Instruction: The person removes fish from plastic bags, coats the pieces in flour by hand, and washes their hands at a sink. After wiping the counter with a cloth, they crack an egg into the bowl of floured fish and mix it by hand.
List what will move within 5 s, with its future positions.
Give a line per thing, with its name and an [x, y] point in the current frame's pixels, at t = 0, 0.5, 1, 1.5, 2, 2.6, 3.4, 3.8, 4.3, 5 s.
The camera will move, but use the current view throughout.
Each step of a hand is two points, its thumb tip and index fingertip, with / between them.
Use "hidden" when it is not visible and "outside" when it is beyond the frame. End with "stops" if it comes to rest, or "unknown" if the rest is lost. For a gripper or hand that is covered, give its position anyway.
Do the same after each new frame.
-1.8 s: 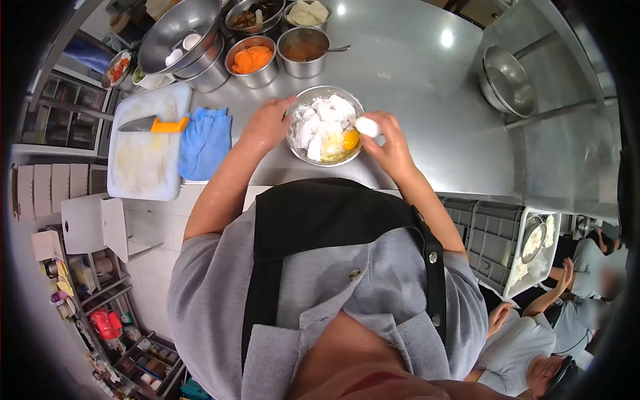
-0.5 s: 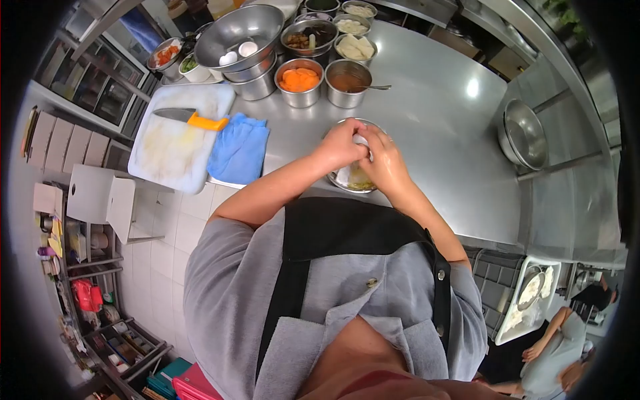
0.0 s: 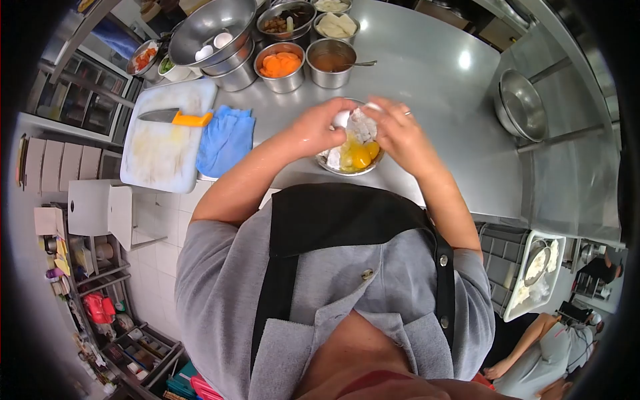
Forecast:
white egg (shell): [343, 119] [322, 81] [204, 28] [212, 37] stops
floured fish pieces: [351, 137] [351, 137] [351, 137] [339, 133] [335, 136] [341, 149] [332, 148] [336, 137] [327, 144] [340, 143]
left hand: [340, 132]/[352, 107] [310, 83]/[313, 65] [220, 69]/[217, 53] [273, 126]/[266, 112] [315, 140]/[311, 120] [319, 151]/[312, 131] [317, 153]/[309, 131] [318, 157]/[312, 131] [315, 152]/[313, 126] [317, 149]/[323, 128]
right hand: [383, 130]/[373, 109] [375, 118]/[376, 100] [372, 149]/[373, 137] [361, 138]/[361, 133] [358, 139]/[360, 127] [343, 128]/[338, 122] [341, 135]/[341, 124] [339, 162]/[337, 125] [340, 143]/[340, 121] [352, 141]/[358, 117]

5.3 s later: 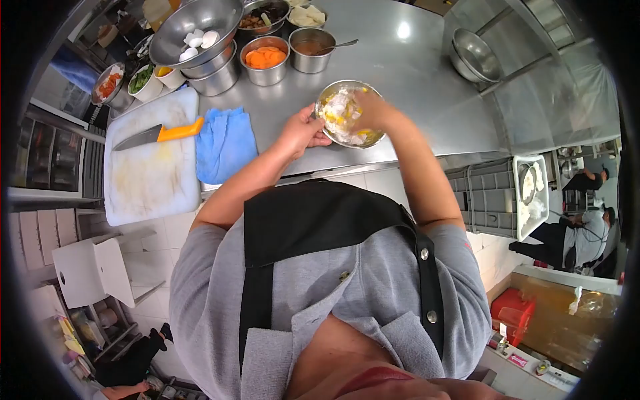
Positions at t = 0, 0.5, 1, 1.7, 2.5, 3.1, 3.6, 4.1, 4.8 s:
floured fish pieces: [345, 114] [348, 114] [341, 117] [342, 117] [342, 114] [332, 116] [341, 116] [338, 125] [341, 120]
left hand: [325, 121]/[324, 106] [328, 123]/[321, 107] [323, 124]/[319, 107] [319, 129]/[310, 110] [321, 129]/[310, 109] [323, 129]/[314, 109] [319, 129]/[307, 109] [315, 125]/[308, 107] [311, 119]/[304, 104]
right hand: [352, 128]/[349, 93] [358, 108]/[357, 87] [354, 123]/[340, 97] [357, 113]/[342, 89] [358, 113]/[352, 92] [339, 138]/[337, 107] [363, 104]/[357, 89] [332, 123]/[326, 101] [355, 94]/[353, 82]

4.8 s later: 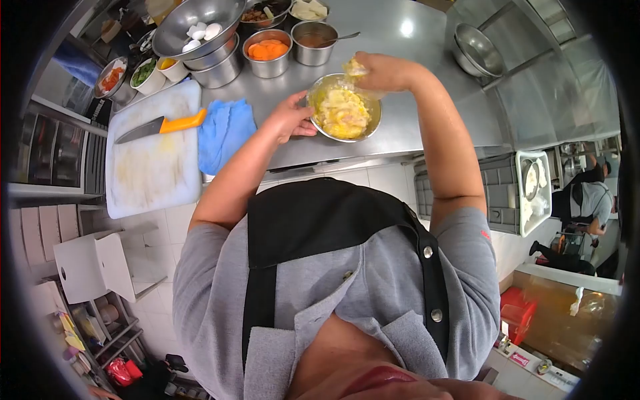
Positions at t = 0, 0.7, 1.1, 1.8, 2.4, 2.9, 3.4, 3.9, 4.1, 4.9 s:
small steel mixing bowl: [344, 107] [343, 108] [343, 108] [342, 107] [345, 108] [348, 110] [344, 107] [343, 107] [344, 108] [358, 109]
floured fish pieces: [344, 110] [339, 114] [343, 105] [339, 109] [342, 106] [338, 104] [340, 108] [331, 104] [340, 110] [351, 104]
left hand: [314, 110]/[306, 95] [316, 109]/[311, 92] [312, 110]/[309, 95] [313, 112]/[307, 97] [319, 119]/[307, 102] [330, 127]/[318, 100] [323, 126]/[309, 106] [320, 121]/[313, 99] [320, 124]/[310, 106] [338, 124]/[331, 92]
right hand: [358, 84]/[356, 72] [331, 123]/[316, 107] [361, 92]/[346, 80] [354, 118]/[344, 90] [354, 101]/[344, 86] [345, 134]/[349, 119] [347, 107]/[348, 93] [345, 109]/[340, 98] [349, 91]/[347, 87] [356, 102]/[349, 96]

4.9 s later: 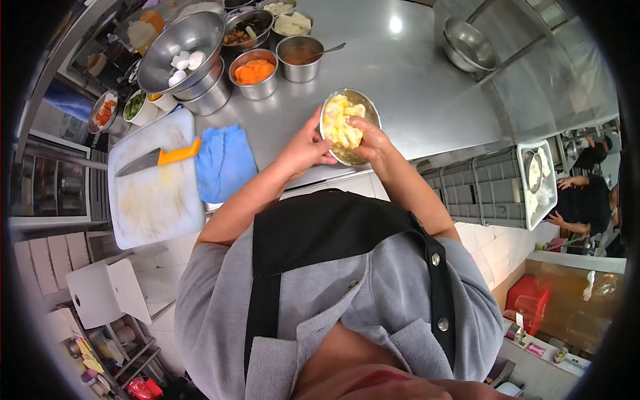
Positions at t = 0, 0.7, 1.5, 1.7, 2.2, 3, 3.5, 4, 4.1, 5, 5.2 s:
small steel mixing bowl: [350, 127] [341, 129] [340, 129] [340, 129] [338, 128] [327, 122] [328, 121] [332, 120] [332, 120] [322, 115] [322, 115]
floured fish pieces: [343, 121] [340, 132] [336, 131] [337, 131] [329, 128] [317, 121] [317, 125] [331, 125] [332, 124] [315, 115] [315, 115]
left hand: [331, 144]/[321, 111] [317, 146]/[310, 122] [312, 143]/[306, 121] [313, 143]/[306, 121] [319, 149]/[307, 121] [308, 142]/[295, 116] [308, 142]/[296, 117] [309, 141]/[297, 117] [310, 140]/[296, 118] [162, 82]/[154, 88] [154, 89]/[150, 88]
right hand: [348, 119]/[340, 113] [354, 110]/[343, 99] [355, 120]/[341, 108] [358, 118]/[345, 103] [337, 132]/[330, 112] [326, 128]/[319, 107] [324, 131]/[311, 110] [343, 119]/[327, 107] [350, 117]/[333, 98] [323, 133]/[320, 120] [325, 132]/[324, 121]

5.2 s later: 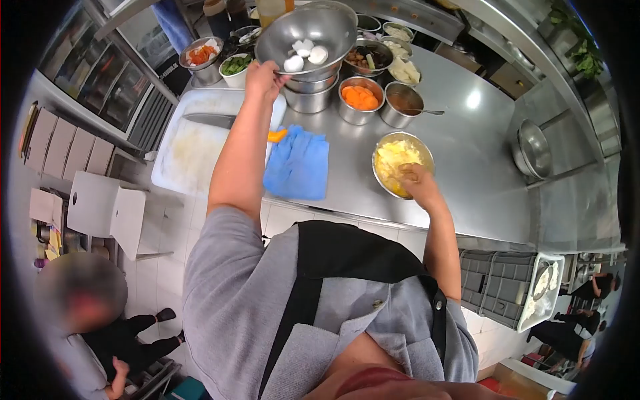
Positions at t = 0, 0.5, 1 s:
large steel bowl with eggshells: [306, 38] [189, 115] [262, 55]
left hand: [275, 64]/[272, 61] [178, 149]/[172, 152] [230, 94]/[223, 93]

